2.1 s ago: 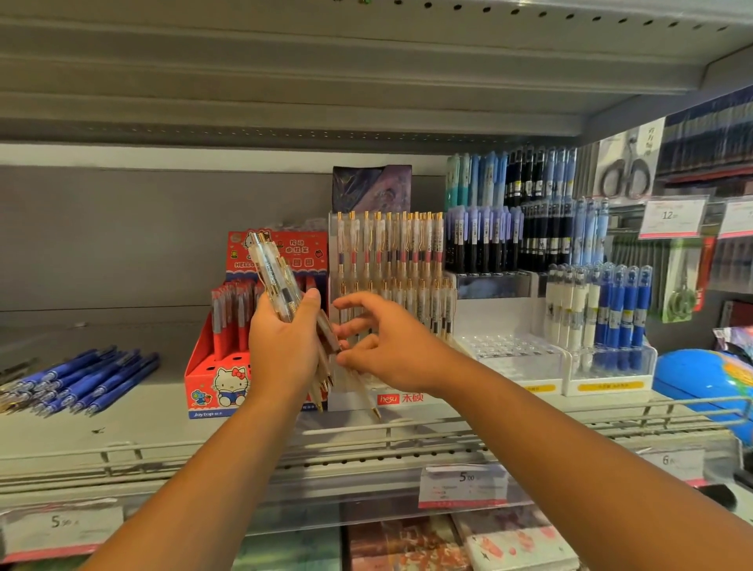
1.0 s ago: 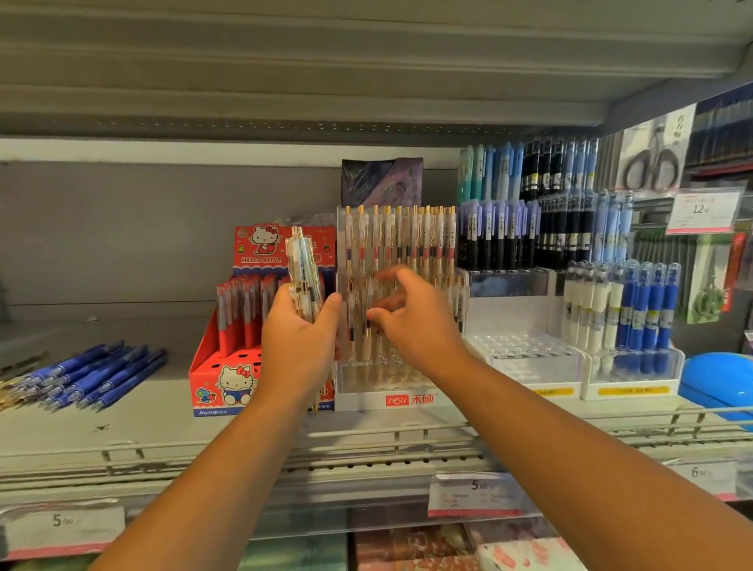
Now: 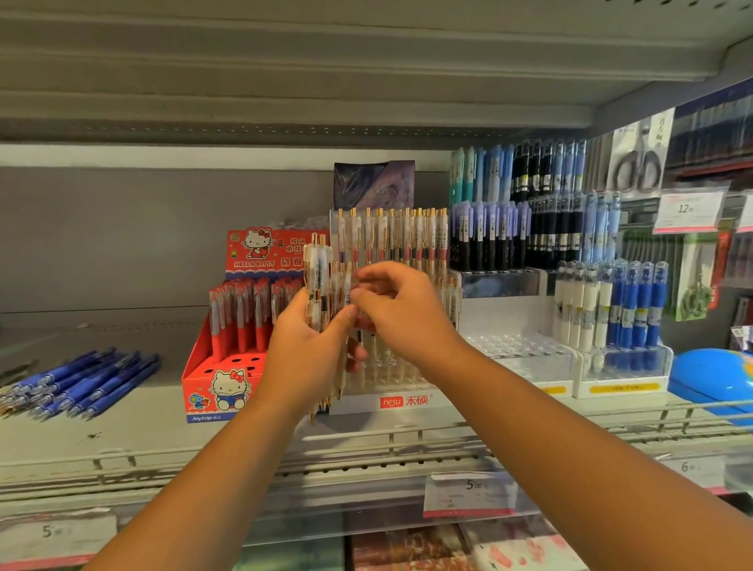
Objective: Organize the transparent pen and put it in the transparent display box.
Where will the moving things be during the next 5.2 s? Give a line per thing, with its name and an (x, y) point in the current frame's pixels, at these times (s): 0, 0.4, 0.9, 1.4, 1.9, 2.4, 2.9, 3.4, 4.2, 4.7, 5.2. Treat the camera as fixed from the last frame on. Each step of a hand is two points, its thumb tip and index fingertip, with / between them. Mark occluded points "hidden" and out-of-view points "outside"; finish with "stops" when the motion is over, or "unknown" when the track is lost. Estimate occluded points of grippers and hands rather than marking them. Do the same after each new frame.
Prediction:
transparent pen with gold trim: (348, 326) (355, 332) (391, 299) (375, 327) (376, 332) hidden hidden hidden hidden hidden hidden
transparent pen with gold trim: hidden hidden hidden hidden hidden (351, 315) (380, 311) (405, 300) (390, 331) hidden hidden
transparent pen with gold trim: hidden hidden hidden hidden hidden hidden hidden hidden hidden (352, 310) (367, 327)
left hand: (354, 304)/(349, 290) (350, 303)/(353, 297) (339, 297)/(344, 293) (343, 296)/(342, 288) (340, 300)/(344, 295) (353, 307)/(363, 299) (349, 305)/(354, 308) (338, 304)/(341, 315) (347, 306)/(351, 301) (355, 305)/(364, 294) (349, 298)/(358, 296)
right hand: (353, 287)/(351, 270) (363, 291)/(366, 283) (400, 263)/(410, 248) (370, 300)/(375, 280) (373, 300)/(381, 275) (363, 300)/(355, 294) (397, 278)/(395, 267) (418, 265)/(421, 252) (389, 306)/(388, 291) (353, 298)/(357, 275) (379, 293)/(381, 281)

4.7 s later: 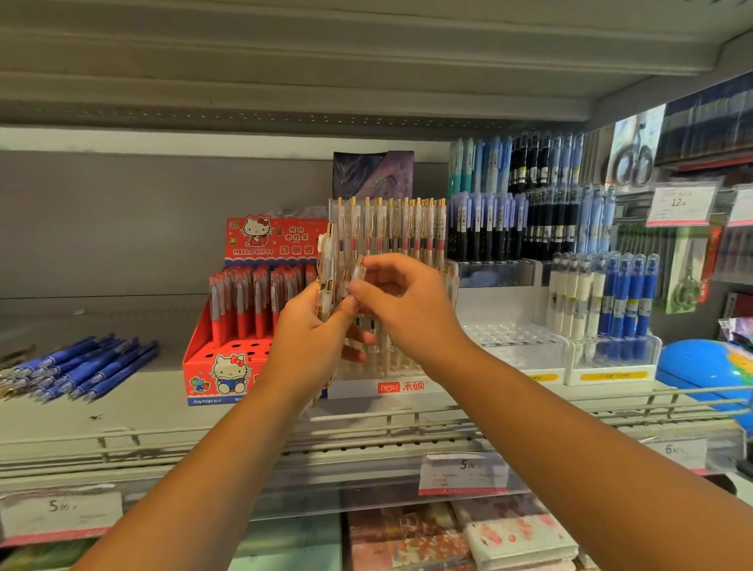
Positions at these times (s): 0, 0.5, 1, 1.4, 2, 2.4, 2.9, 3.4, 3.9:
bunch of transparent pens: (328, 294) (322, 294) (313, 287) (319, 287) (326, 289) (323, 290) (340, 296) (322, 290) (332, 288)
transparent pen with gold trim: (352, 297) (366, 313) (408, 284) (409, 300) (401, 320) hidden hidden hidden hidden
transparent pen with gold trim: hidden hidden hidden hidden hidden hidden (357, 311) (385, 311) (436, 286)
left hand: (355, 291)/(364, 281) (349, 285)/(357, 283) (333, 274)/(342, 273) (335, 288)/(351, 288) (341, 285)/(351, 280) (342, 286)/(348, 278) (368, 304)/(376, 281) (343, 284)/(354, 291) (351, 285)/(356, 297)
right hand: (352, 285)/(356, 262) (378, 281)/(381, 268) (423, 247)/(427, 229) (418, 263)/(421, 246) (401, 287)/(406, 274) (394, 273)/(393, 267) (356, 294)/(370, 282) (416, 272)/(417, 263) (451, 244)/(451, 232)

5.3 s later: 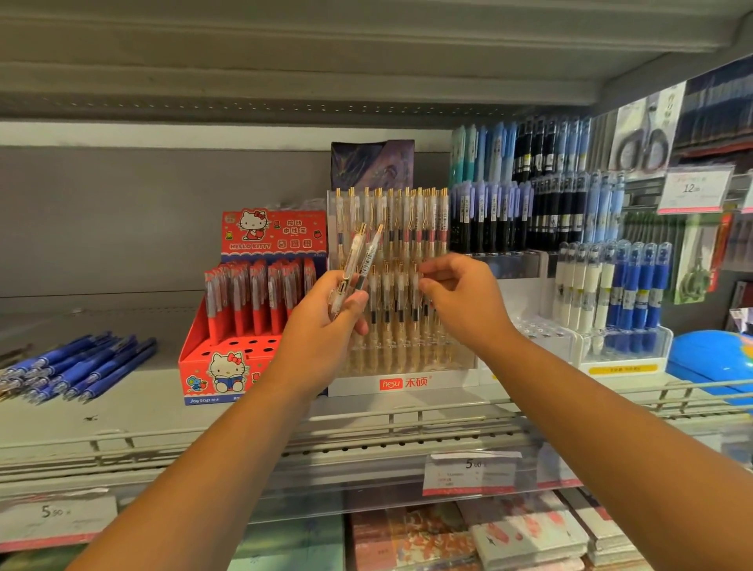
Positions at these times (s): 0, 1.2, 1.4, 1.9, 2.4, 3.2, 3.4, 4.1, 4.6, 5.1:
bunch of transparent pens: (352, 283) (344, 285) (343, 284) (357, 294) (365, 304) (348, 310) (344, 309) hidden hidden hidden
transparent pen with gold trim: hidden (437, 281) (454, 280) (433, 310) (430, 315) hidden hidden hidden hidden hidden
transparent pen with gold trim: hidden hidden hidden hidden (380, 293) (402, 294) (427, 281) (450, 299) (455, 308) hidden
transparent pen with gold trim: hidden hidden hidden hidden hidden hidden hidden (372, 344) (373, 341) (432, 293)
left hand: (362, 288)/(374, 283) (372, 290)/(372, 297) (349, 309)/(358, 299) (364, 301)/(371, 280) (375, 314)/(381, 289) (369, 299)/(377, 308) (366, 294)/(372, 311) (371, 305)/(377, 282) (371, 305)/(370, 281) (438, 263)/(427, 237)
right hand: (421, 278)/(417, 266) (447, 250)/(459, 232) (466, 250)/(477, 234) (432, 272)/(438, 267) (433, 254)/(439, 241) (415, 261)/(428, 244) (439, 249)/(448, 232) (453, 268)/(456, 249) (444, 285)/(458, 254) (424, 298)/(445, 270)

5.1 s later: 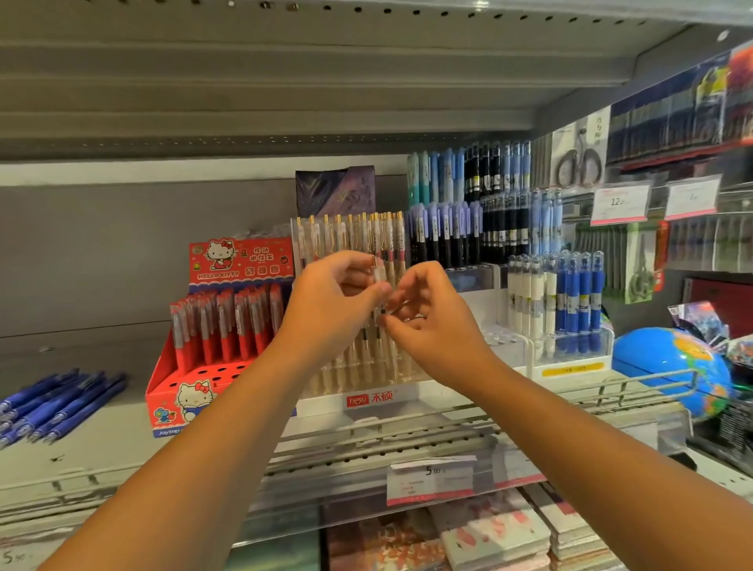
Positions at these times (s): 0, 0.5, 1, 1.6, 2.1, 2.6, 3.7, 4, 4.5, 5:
transparent pen with gold trim: (385, 312) (436, 294) (417, 327) (420, 326) hidden hidden hidden hidden hidden hidden
left hand: (389, 284)/(379, 261) (368, 343)/(356, 270) (364, 339)/(354, 271) (354, 326)/(340, 262) (170, 424)/(174, 376) outside outside outside outside outside
right hand: (379, 317)/(395, 290) (432, 289)/(448, 248) (412, 319)/(415, 282) (416, 325)/(432, 273) (257, 408)/(253, 381) outside outside outside outside/(9, 414) outside

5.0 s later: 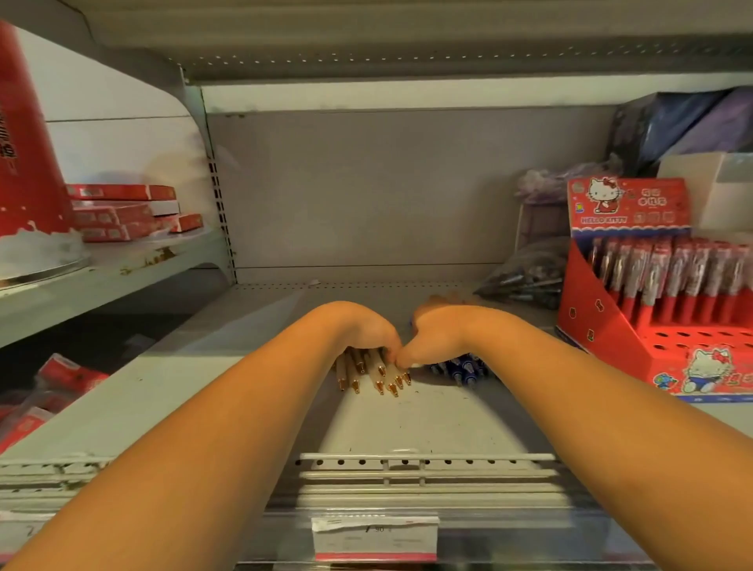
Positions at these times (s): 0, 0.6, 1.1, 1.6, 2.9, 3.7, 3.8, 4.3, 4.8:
bunch of transparent pens: (369, 364) (335, 358) (329, 341) (420, 279) outside outside outside outside outside
transparent pen with gold trim: hidden (381, 346) (411, 294) (503, 253) outside outside outside outside outside
left hand: (390, 360)/(380, 374) (342, 358)/(336, 363) (342, 334)/(358, 326) (455, 268)/(459, 252) outside outside outside outside outside
right hand: (395, 359)/(430, 353) (392, 350)/(417, 347) (420, 304)/(429, 321) (504, 254)/(486, 251) outside outside outside outside outside

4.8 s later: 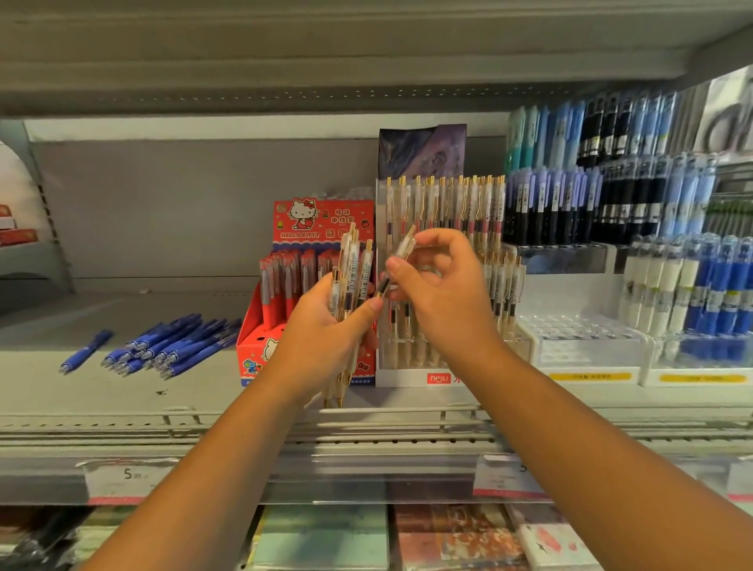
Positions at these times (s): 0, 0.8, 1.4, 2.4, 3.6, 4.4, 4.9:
transparent pen with gold trim: (387, 283) (415, 295) (411, 315) stops
transparent pen with gold trim: hidden hidden (368, 298) (438, 280) (425, 313) stops
transparent pen with gold trim: hidden hidden hidden hidden hidden (376, 341) (455, 272)
left hand: (379, 292)/(379, 277) (375, 293)/(361, 275) (377, 298)/(371, 283) (367, 287)/(369, 286) (370, 283)/(365, 266) (377, 288)/(373, 285) (372, 289)/(365, 288)
right hand: (390, 259)/(409, 238) (417, 263)/(427, 240) (405, 290)/(415, 270) (452, 246)/(462, 225) (424, 281)/(426, 262) (368, 329)/(373, 273) (449, 264)/(473, 218)

